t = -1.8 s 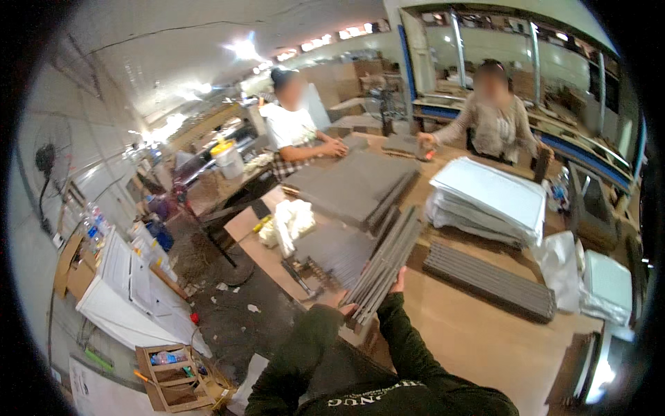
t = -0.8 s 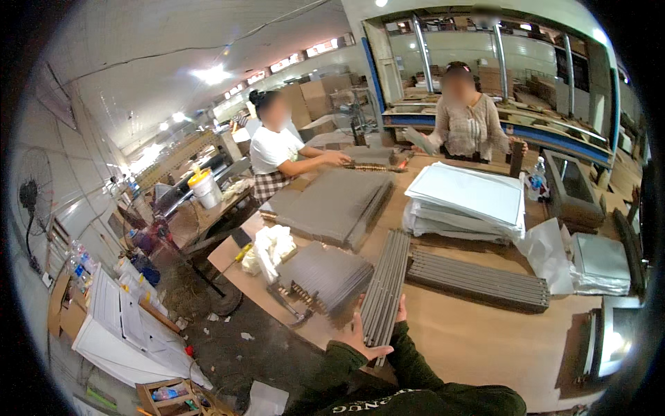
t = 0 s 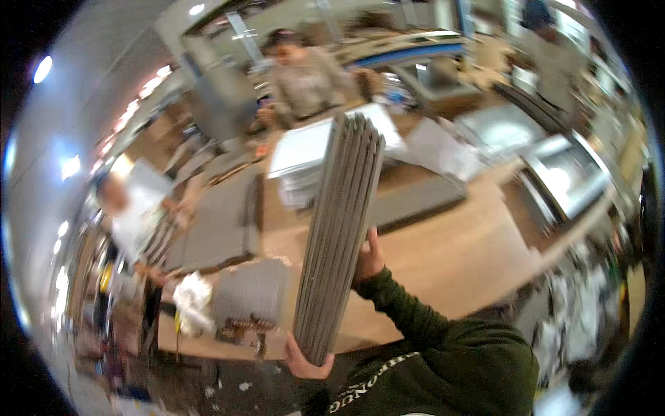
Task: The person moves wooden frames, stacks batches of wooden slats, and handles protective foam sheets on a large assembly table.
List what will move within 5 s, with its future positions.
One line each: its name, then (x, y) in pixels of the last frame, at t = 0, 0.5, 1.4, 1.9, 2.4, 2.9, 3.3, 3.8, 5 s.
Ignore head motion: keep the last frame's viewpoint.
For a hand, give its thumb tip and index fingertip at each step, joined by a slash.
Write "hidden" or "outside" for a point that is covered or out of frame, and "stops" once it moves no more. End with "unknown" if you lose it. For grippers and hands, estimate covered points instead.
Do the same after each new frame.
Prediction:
bundle of long grey slats: (338, 234) (420, 267) (401, 227) stops
bundle of long grey slats: hidden hidden hidden (252, 202) (257, 201) (263, 200) (259, 201) (270, 256) (424, 252)
left hand: (332, 351)/(293, 332) (348, 326)/(341, 289) (352, 257)/(340, 234) (266, 245)/(239, 244) (277, 243)/(252, 243) (281, 240)/(260, 229) (269, 230)/(250, 233) (248, 292)/(245, 284) (364, 330)/(342, 295)
right hand: (378, 236)/(342, 243) (448, 267)/(448, 271) (430, 235)/(444, 230) (342, 303)/(338, 287) (339, 304)/(338, 289) (336, 304)/(333, 291) (335, 300)/(331, 294) (303, 280)/(296, 292) (447, 268)/(407, 251)

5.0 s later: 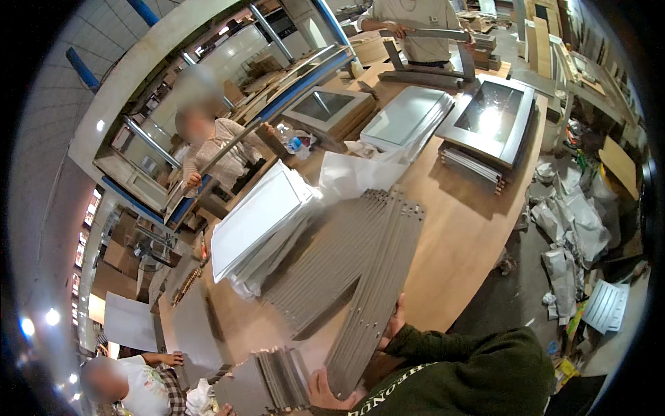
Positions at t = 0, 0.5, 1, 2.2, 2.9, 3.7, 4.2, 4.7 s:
left hand: (359, 387)/(320, 369) (338, 368)/(320, 334) (335, 342)/(306, 326) (304, 384)/(274, 374) outside (264, 409)/outside (227, 350)/(222, 359) (217, 358)/(212, 375)
right hand: (407, 293)/(361, 297) (399, 295)/(379, 323) (403, 279)/(396, 287) (368, 319)/(366, 314) (359, 365)/(348, 359) (341, 373)/(329, 363) (321, 377)/(321, 376) (324, 382)/(323, 380)

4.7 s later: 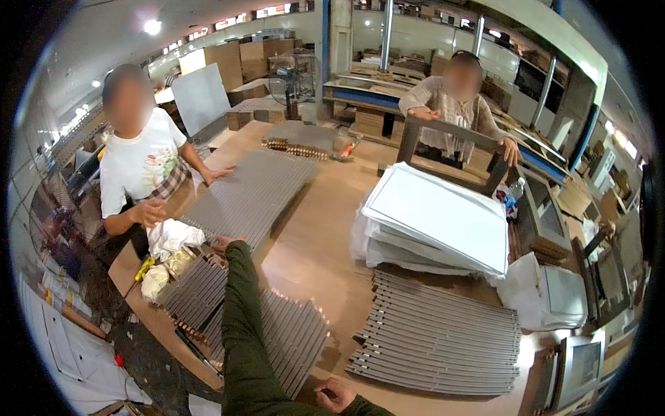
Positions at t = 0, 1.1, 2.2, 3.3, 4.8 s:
bundle of long grey slats: (272, 203) (283, 205) (291, 204) (288, 205) (296, 400)
left hand: (241, 234)/(215, 237) (264, 249)/(247, 238) (310, 265)/(283, 234) (292, 257)/(271, 231) outside
right hand: (319, 393)/(319, 391) (315, 391)/(314, 389) (316, 391)/(317, 391) (319, 391)/(316, 389) (324, 388)/(275, 371)

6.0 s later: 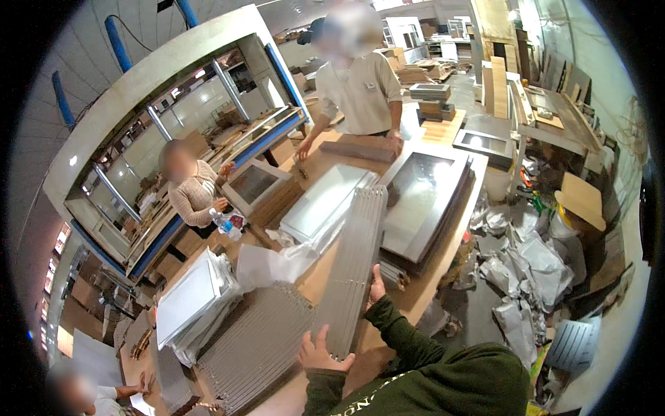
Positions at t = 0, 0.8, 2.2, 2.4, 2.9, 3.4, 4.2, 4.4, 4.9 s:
bundle of long grey slats: (351, 268) (382, 208) (381, 215) stops
left hand: (350, 356)/(325, 330) (382, 273)/(356, 248) (199, 410)/(199, 405) (182, 392)/(184, 392) (196, 380)/(179, 384) (204, 378)/(185, 386) (191, 380)/(187, 395) (201, 378)/(191, 389) (209, 383)/(190, 385)
right hand: (378, 265)/(348, 270) (384, 286)/(362, 284) (285, 413)/(282, 410) (282, 410)/(278, 406) (283, 411)/(280, 409) (288, 405)/(288, 402) stops

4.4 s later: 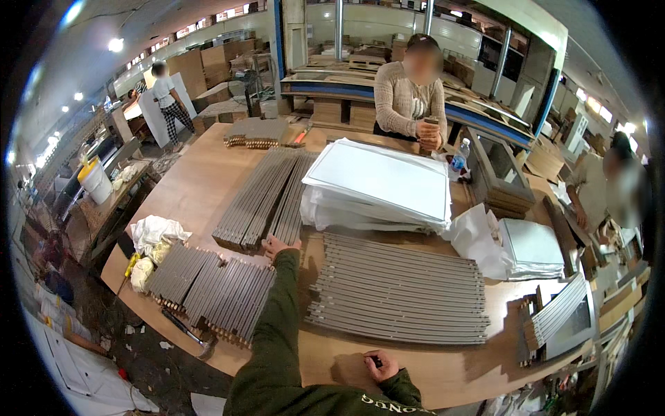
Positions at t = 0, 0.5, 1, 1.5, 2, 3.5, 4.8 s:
bundle of long grey slats: (558, 311) (558, 311) (558, 311) (558, 311) (558, 311) (558, 311) (573, 298)
bundle of long grey slats: (270, 200) (267, 198) (269, 200) (250, 242) (242, 348) (607, 336) (593, 326)
left hand: (295, 240)/(268, 235) (294, 249)/(269, 229) (273, 242)/(258, 213) (211, 322)/(208, 273) (239, 408)/(209, 381) (551, 366)/(568, 339) (539, 325)/(555, 293)
right hand: (368, 359)/(367, 355) (368, 359)/(367, 356) (364, 353)/(364, 349) (296, 339)/(266, 344) (271, 327)/(235, 320) (581, 341)/(578, 330) (574, 329)/(582, 329)

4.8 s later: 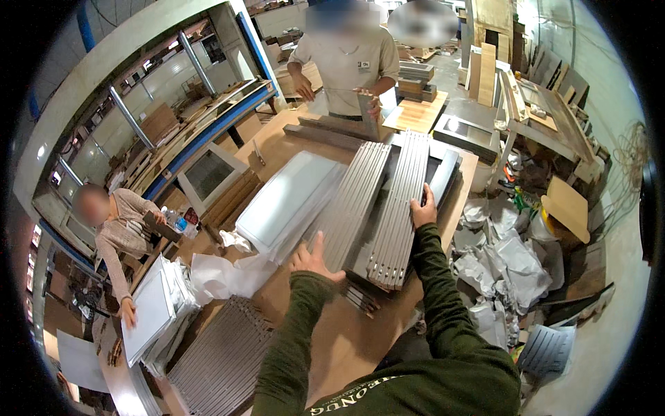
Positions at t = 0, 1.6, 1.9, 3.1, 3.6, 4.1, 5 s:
bundle of long grey slats: (348, 205) (354, 205) (361, 207) (336, 234) (336, 234) (336, 234) hidden
bundle of long grey slats: (401, 206) (397, 197) (412, 202) (379, 228) stops
left hand: (339, 274)/(318, 232) (374, 240)/(347, 210) (365, 244)/(343, 222) outside outside outside outside
right hand: (414, 200)/(427, 184) (420, 189)/(421, 177) (445, 177)/(436, 187) (398, 270)/(392, 266) (289, 378)/(285, 368) (272, 405)/(271, 399) (268, 413)/(262, 399)

